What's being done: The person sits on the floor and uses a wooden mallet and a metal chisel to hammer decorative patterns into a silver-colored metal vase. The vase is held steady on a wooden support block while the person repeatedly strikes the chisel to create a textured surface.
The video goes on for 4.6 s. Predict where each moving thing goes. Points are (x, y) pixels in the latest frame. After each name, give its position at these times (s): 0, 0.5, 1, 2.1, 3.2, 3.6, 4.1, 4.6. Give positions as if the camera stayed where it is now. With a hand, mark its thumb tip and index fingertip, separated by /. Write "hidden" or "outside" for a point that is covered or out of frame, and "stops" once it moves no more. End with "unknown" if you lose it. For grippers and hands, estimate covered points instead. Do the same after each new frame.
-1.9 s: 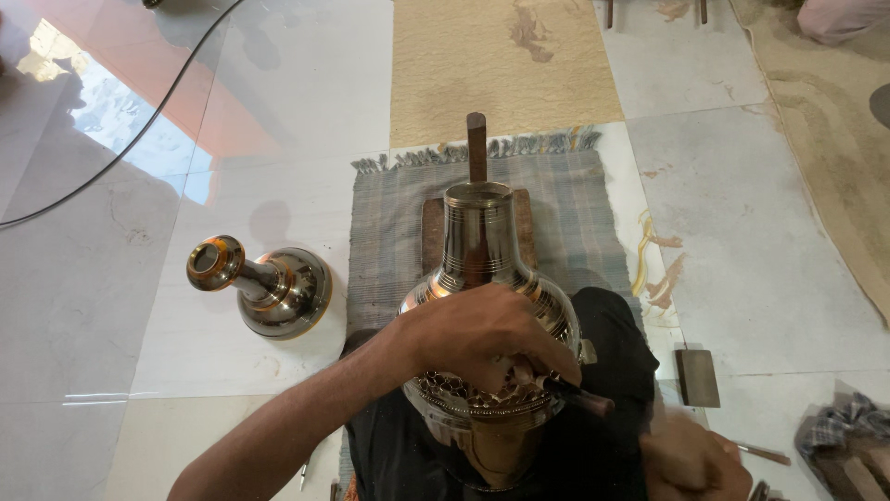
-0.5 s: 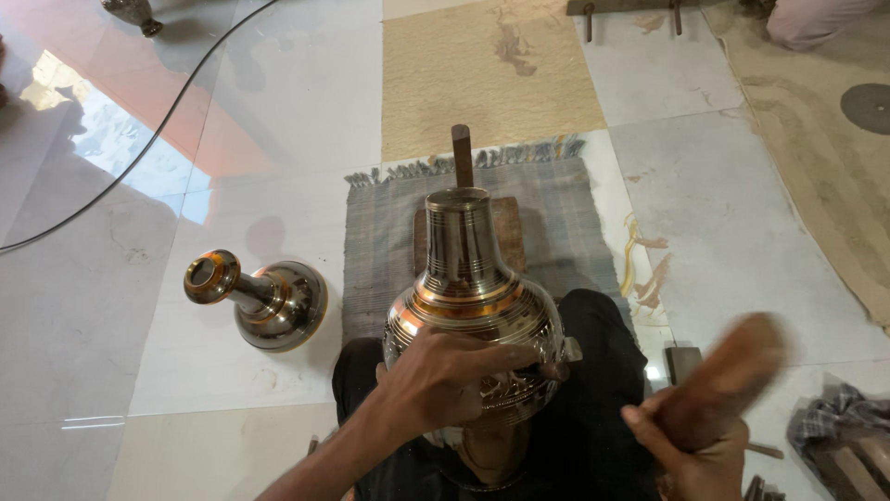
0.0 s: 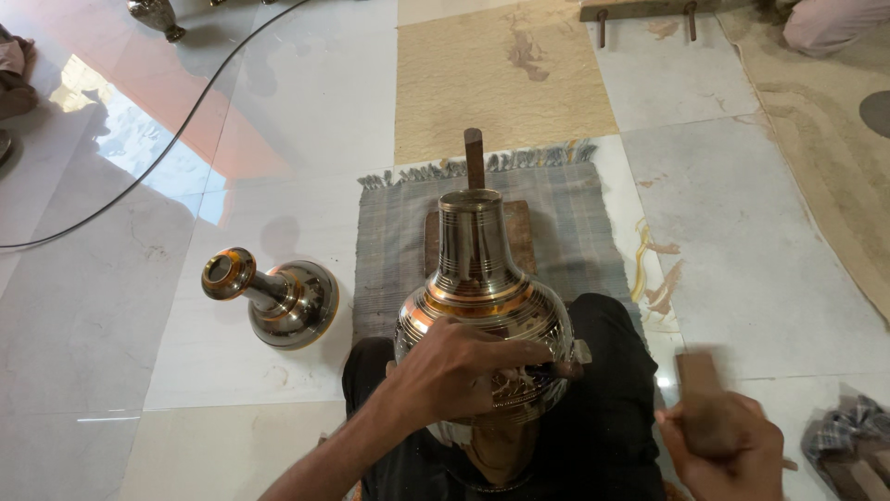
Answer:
wooden mallet: (706, 406) (725, 418) (794, 451) (654, 412) (628, 351) (628, 357) (636, 353) (621, 349)
dark-handled metal chisel: (553, 370) (564, 378) (552, 379) (555, 351) (534, 341) (532, 349) stops
left hand: (502, 375)/(550, 351) (505, 381)/(560, 359) (487, 381)/(547, 361) (487, 385)/(543, 333) (478, 379)/(523, 329) (480, 380)/(526, 333) (480, 395)/(527, 336) (473, 379)/(523, 335)
right hand: (666, 427)/(677, 419) (680, 426)/(688, 417) (680, 433)/(696, 438) (615, 446)/(633, 442) (684, 413)/(684, 381) (672, 414)/(678, 386) (653, 410)/(661, 382) (656, 397)/(655, 353)

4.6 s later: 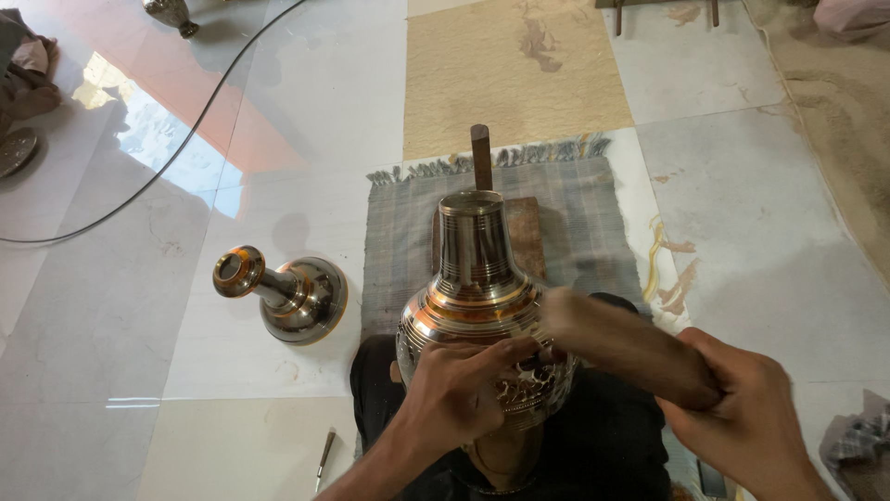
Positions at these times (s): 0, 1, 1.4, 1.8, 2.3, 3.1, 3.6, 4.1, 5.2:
wooden mallet: (634, 348) (671, 357) (576, 298) (474, 257) (495, 303) (498, 314) (437, 292) (503, 310) (516, 189)
dark-handled metal chisel: (535, 351) (486, 313) (478, 329) (461, 349) (467, 354) (477, 356) (477, 344) (481, 356) (487, 312)
left hand: (482, 380)/(531, 335) (492, 344)/(488, 302) (473, 348)/(475, 312) (459, 361)/(447, 331) (454, 369)/(448, 334) (457, 368)/(455, 326) (461, 362)/(462, 330) (462, 356)/(471, 340) (461, 331)/(480, 294)
right hand: (671, 397)/(670, 352) (620, 453)/(612, 395) (601, 379)/(613, 345) (533, 328)/(531, 290) (564, 318)/(542, 283) (568, 331)/(553, 303) (531, 327)/(515, 285) (580, 338)/(562, 297) (528, 280)/(547, 251)

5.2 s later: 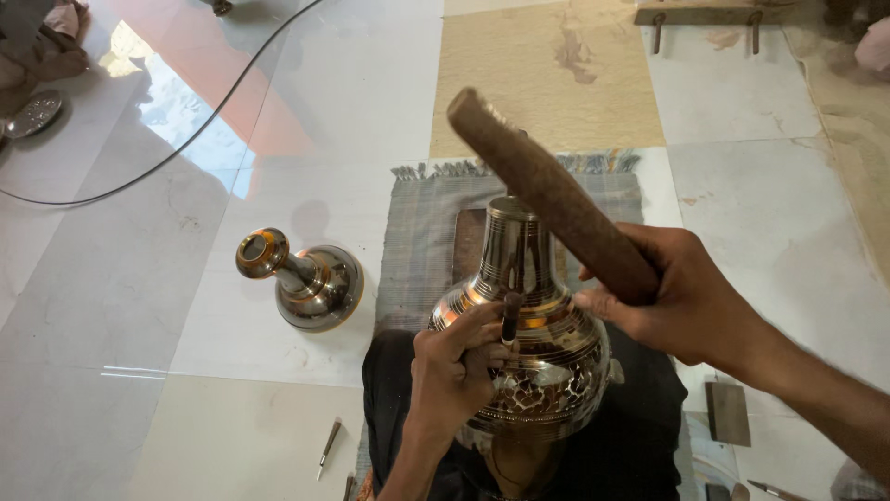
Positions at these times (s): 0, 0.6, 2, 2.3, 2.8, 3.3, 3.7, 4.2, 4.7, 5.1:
wooden mallet: (559, 202) (530, 285) (552, 263) (568, 293) (657, 274) (664, 306) (680, 318) (688, 338) (745, 417) (612, 328)
dark-handled metal chisel: (510, 320) (512, 329) (527, 319) (523, 325) (535, 322) (542, 326) (547, 329) (536, 325) (353, 404) (444, 355)
large engraved silver vase: (521, 341) (521, 341) (534, 346) (536, 348) (545, 341) (553, 344) (559, 346) (563, 341) (575, 335) (574, 336)
left hand: (481, 336)/(506, 301) (489, 344)/(511, 303) (491, 335)/(519, 305) (490, 337)/(521, 304) (501, 331)/(533, 309) (510, 340)/(538, 308) (515, 341)/(544, 310) (517, 336)/(532, 314) (375, 415)/(356, 400) (459, 366)/(447, 342)
right hand: (563, 292)/(583, 266) (621, 332)/(601, 296) (619, 329)/(607, 289) (630, 347)/(621, 295) (657, 347)/(673, 331) (731, 377)/(729, 347) (746, 400)/(749, 373) (739, 402)/(739, 372) (711, 469)/(728, 458) (649, 437)/(656, 388)

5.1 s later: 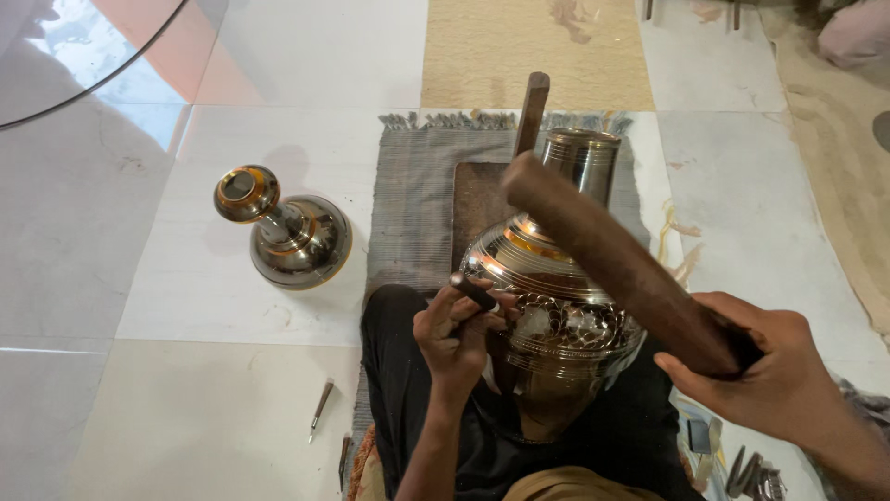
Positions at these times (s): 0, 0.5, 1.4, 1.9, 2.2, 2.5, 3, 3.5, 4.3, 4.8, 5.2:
wooden mallet: (633, 271) (503, 298) (537, 284) (534, 284) (463, 262) (499, 285) (514, 257) (435, 227) (494, 266) (451, 256) (480, 282)
dark-handled metal chisel: (476, 294) (479, 302) (485, 318) (488, 322) (492, 313) (496, 320) (474, 304) (477, 299) (482, 308) (491, 305) (487, 296)
large engraved silver vase: (556, 292) (570, 279) (581, 303) (592, 308) (596, 304) (602, 308) (604, 302) (603, 296) (612, 301) stops
left hand: (488, 306)/(483, 280) (472, 323)/(489, 307) (470, 314)/(482, 305) (477, 314)/(487, 300) (476, 318)/(490, 300) (480, 315)/(494, 308) (475, 301)/(477, 283) (476, 307)/(479, 288) (472, 306)/(478, 294) (472, 317)/(484, 297) (470, 317)/(487, 299)
right hand: (666, 368)/(672, 325) (648, 372)/(620, 302) (685, 328)/(673, 290) (664, 316)/(640, 281) (650, 314)/(627, 271) (644, 317)/(613, 260) (649, 303)/(613, 259) (599, 281)/(564, 240) (617, 282)/(590, 253) (615, 287)/(587, 245) (609, 298)/(586, 253)

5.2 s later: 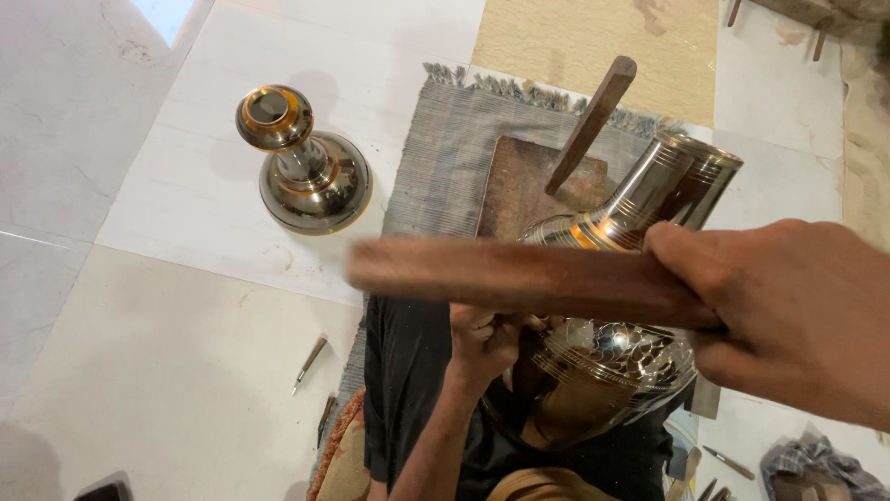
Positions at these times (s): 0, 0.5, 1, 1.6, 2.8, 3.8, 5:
wooden mallet: (549, 281) (565, 225) (575, 250) (575, 262) (559, 248) (597, 277) (572, 263)
dark-handled metal chisel: (541, 295) (548, 283) (551, 294) (550, 299) (555, 297) (560, 309) (558, 302)
left hand: (509, 310)/(537, 297) (547, 297)/(560, 271) (524, 303)/(551, 268) (525, 300)/(553, 277) (521, 305)/(552, 283) (526, 298)/(551, 297) (535, 294)/(561, 272)
right hand: (699, 331)/(678, 278) (717, 310)/(677, 249) (731, 313)/(704, 269) (724, 315)/(697, 267) (711, 331)/(700, 281) (740, 351)/(728, 315) (689, 314)/(685, 265)

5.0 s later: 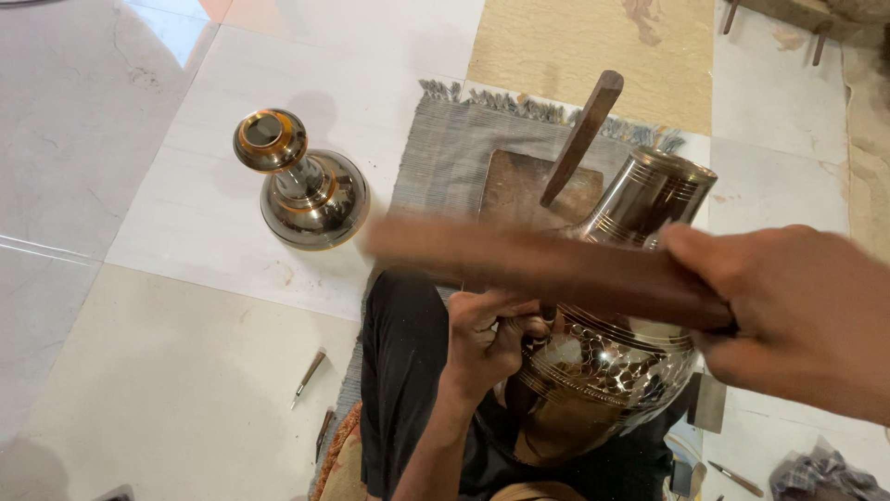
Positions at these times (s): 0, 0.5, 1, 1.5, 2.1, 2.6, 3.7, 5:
wooden mallet: (559, 273) (564, 195) (567, 262) (565, 256) (562, 270) (584, 236) (604, 190) (768, 283)
dark-handled metal chisel: (547, 312) (550, 291) (549, 305) (549, 302) (549, 310) (567, 291) (564, 287) (555, 272)
left hand: (525, 304)/(548, 282) (533, 301)/(545, 266) (531, 302)/(549, 271) (523, 307)/(546, 268) (525, 306)/(544, 290) (548, 297)/(567, 263) (537, 296)/(559, 266) (552, 303)/(561, 258)
right hand: (675, 323)/(670, 274) (664, 297)/(654, 233) (698, 310)/(670, 262) (704, 320)/(680, 275) (703, 340)/(687, 279) (668, 325)/(667, 279) (693, 308)/(688, 267) (698, 388)/(722, 368)

